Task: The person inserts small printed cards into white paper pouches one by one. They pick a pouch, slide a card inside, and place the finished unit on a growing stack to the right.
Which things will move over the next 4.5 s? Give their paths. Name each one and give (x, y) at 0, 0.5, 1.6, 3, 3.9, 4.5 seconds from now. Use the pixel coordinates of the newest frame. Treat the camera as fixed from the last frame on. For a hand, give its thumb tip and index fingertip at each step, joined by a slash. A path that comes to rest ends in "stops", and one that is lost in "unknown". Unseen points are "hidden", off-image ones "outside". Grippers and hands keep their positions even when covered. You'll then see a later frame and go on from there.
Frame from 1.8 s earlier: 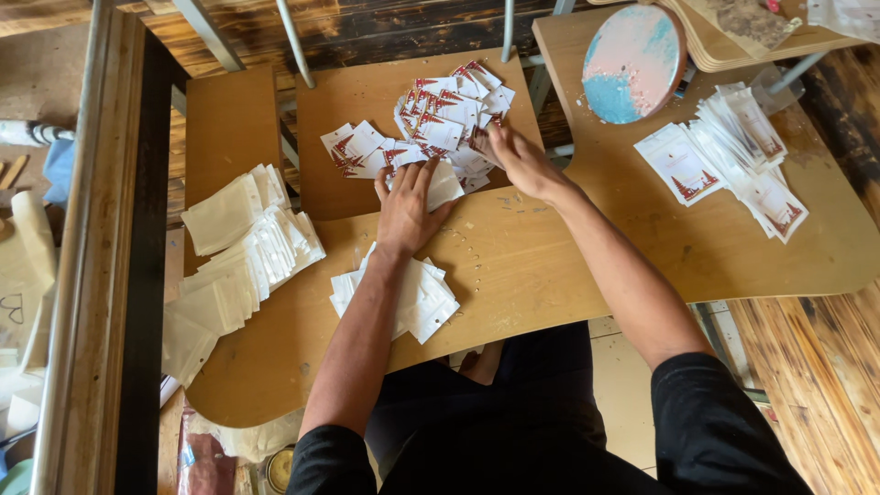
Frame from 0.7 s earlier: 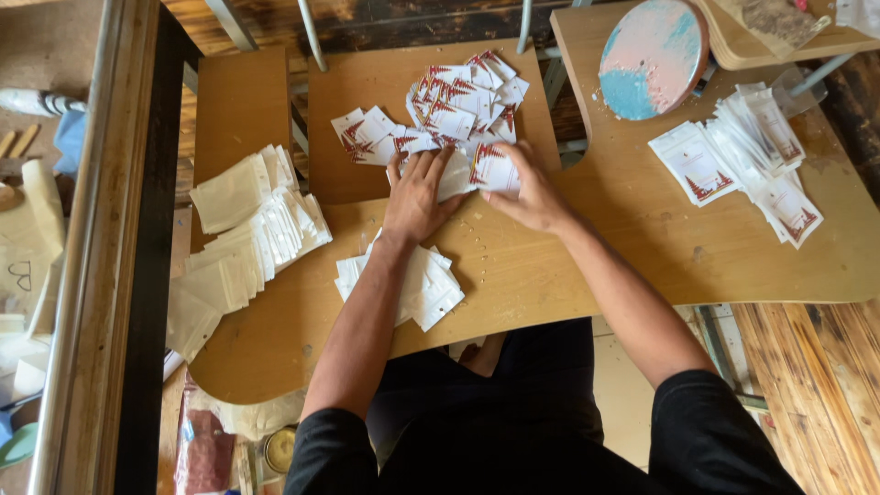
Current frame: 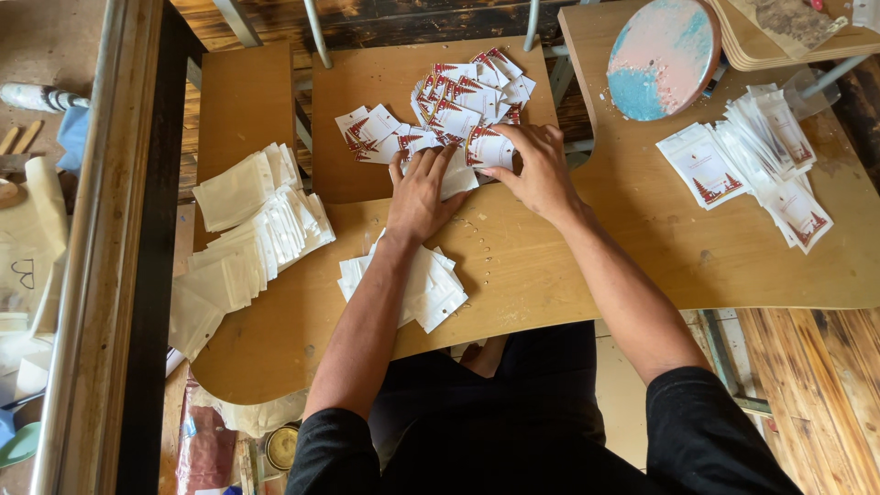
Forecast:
white card with red tree print: (490, 148) (491, 166) (478, 176) (469, 175) stops
white pouch with clear front: (447, 176) (445, 173) (454, 177) (459, 175) (465, 176) (469, 179)
right hand: (487, 173)/(492, 126) (492, 178)/(490, 153) (484, 189)/(479, 160) (488, 169)/(487, 166) (487, 168)/(484, 172) (481, 179)/(492, 182)

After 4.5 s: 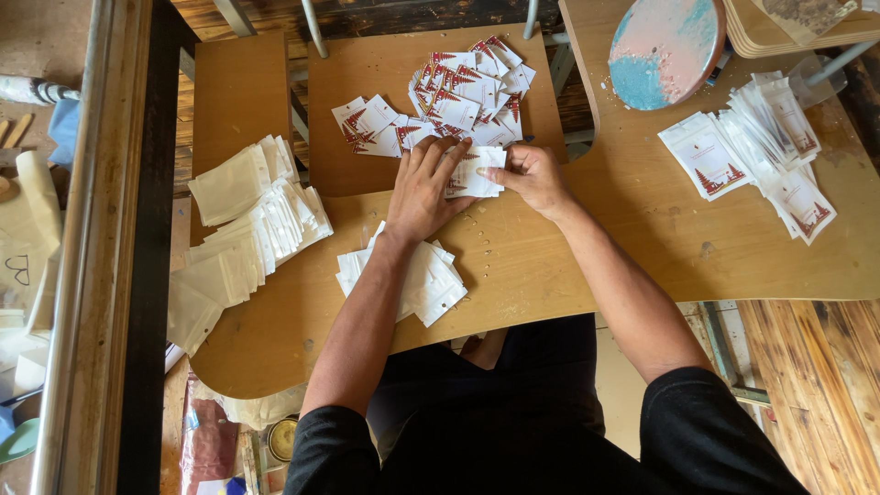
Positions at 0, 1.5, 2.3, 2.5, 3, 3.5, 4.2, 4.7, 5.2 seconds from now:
white card with red tree print: (470, 170) (470, 172) (470, 172) (471, 172) (471, 174) (473, 176) (472, 175) (474, 196) (471, 198)
white pouch with clear front: (467, 170) (475, 172) (473, 172) (475, 172) (475, 174) (477, 176) (475, 168) (472, 191) (470, 193)
left hand: (471, 198)/(468, 140) (481, 201)/(471, 141) (477, 199)/(468, 141) (477, 198)/(471, 141) (475, 201)/(473, 145) (475, 203)/(473, 149) (464, 168)/(449, 156) (453, 162)/(449, 176) (459, 164)/(454, 169)
right hand: (480, 171)/(492, 174) (477, 177)/(487, 168) (480, 174)/(485, 171) (479, 174)/(484, 168) (478, 176)/(491, 172) (473, 174)/(496, 175) (492, 154)/(495, 159) (486, 160)/(489, 174) (487, 161)/(484, 164)

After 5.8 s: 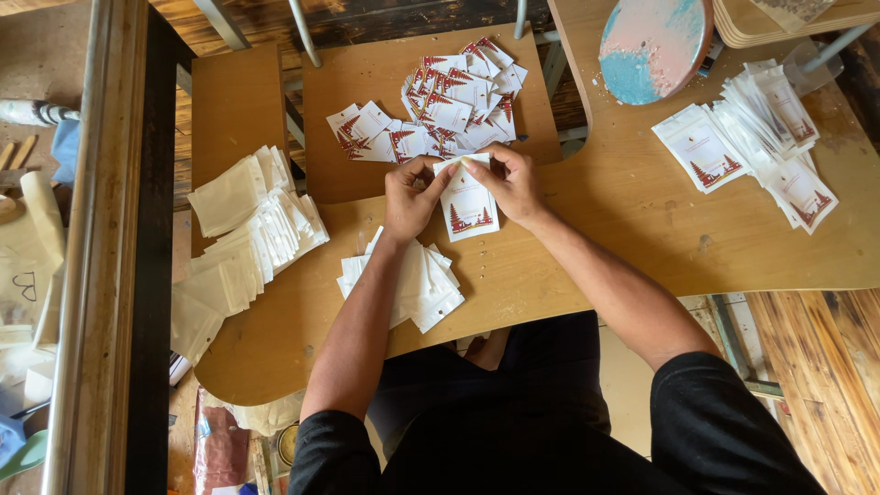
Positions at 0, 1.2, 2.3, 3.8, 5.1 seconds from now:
white card with red tree print: (467, 203) (462, 202) (534, 134) (699, 151) (699, 151)
white pouch with clear front: (466, 198) (462, 197) (530, 129) (696, 147) (696, 147)
white pouch with hang hole: hidden hidden hidden (403, 282) (420, 212)
left hand: (456, 168)/(451, 172) (434, 160)/(447, 168) (439, 162)/(450, 166) (377, 143)/(400, 134) (375, 139)/(388, 130)
right hand: (466, 165)/(469, 168) (475, 159)/(475, 177) (561, 132)/(559, 115) (485, 221)/(479, 206) (443, 197)/(441, 189)

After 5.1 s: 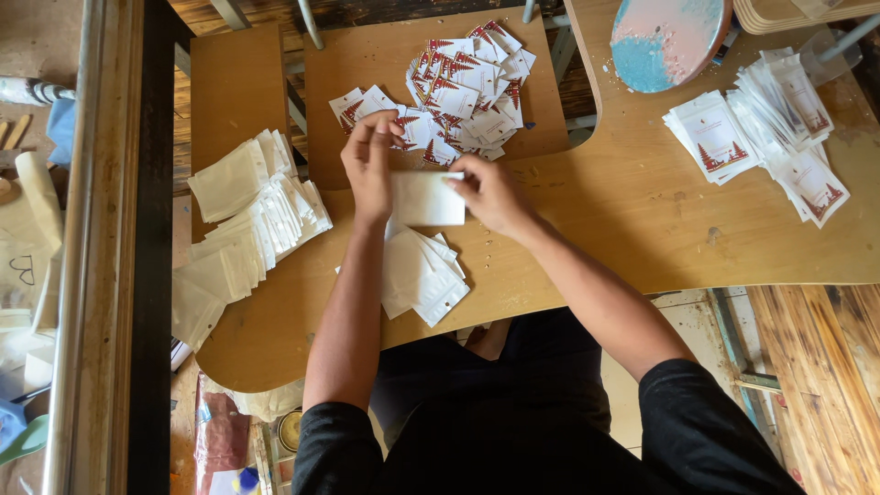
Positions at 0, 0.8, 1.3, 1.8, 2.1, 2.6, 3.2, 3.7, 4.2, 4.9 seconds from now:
white pouch with hang hole: (426, 198) (459, 132) (466, 150) (449, 147) (448, 147) (441, 150) (434, 156) stops
left hand: (382, 121)/(396, 113) (444, 155)/(438, 124) (449, 159)/(449, 131) (419, 142)/(405, 110) (422, 139)/(405, 110) (477, 189)/(458, 116) (467, 186)/(460, 128) (467, 184)/(460, 129) (470, 187)/(461, 131) (468, 182)/(451, 126)
right hand: (450, 183)/(447, 176) (464, 167)/(467, 145) (476, 131)/(481, 107) (470, 155)/(477, 147) (479, 146)/(478, 141) (466, 155)/(468, 151) (459, 168)/(460, 159) (456, 174)/(454, 164) (468, 168)/(466, 169) (465, 166)/(467, 150)

